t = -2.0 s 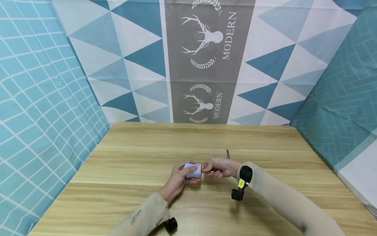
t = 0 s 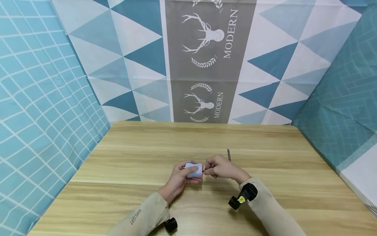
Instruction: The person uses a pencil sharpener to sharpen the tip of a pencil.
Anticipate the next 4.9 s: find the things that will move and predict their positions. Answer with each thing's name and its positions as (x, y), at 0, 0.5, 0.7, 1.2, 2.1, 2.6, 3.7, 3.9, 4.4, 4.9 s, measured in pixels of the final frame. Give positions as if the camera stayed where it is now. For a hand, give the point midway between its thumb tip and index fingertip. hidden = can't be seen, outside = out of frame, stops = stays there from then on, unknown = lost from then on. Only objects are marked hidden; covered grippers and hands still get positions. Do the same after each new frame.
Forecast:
black striped pencil: (208, 170) (212, 172) (214, 169) (223, 160) (248, 157) (247, 159) hidden hidden hidden hidden
right hand: (203, 175) (207, 175) (211, 173) (219, 162) (244, 154) (243, 156) (228, 160) (227, 163) (228, 165) (226, 161)

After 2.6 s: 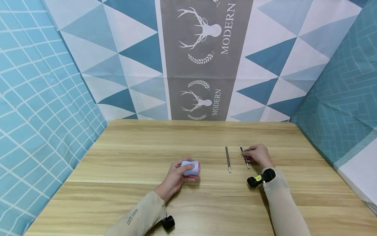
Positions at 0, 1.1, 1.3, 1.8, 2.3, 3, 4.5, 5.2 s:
black striped pencil: (228, 159) (227, 159) (228, 159) (229, 160) (225, 156) (212, 164) (212, 167) (208, 165)
right hand: (241, 154) (226, 158) (225, 161) (225, 163) (224, 159) (213, 167) (207, 170) (201, 168)

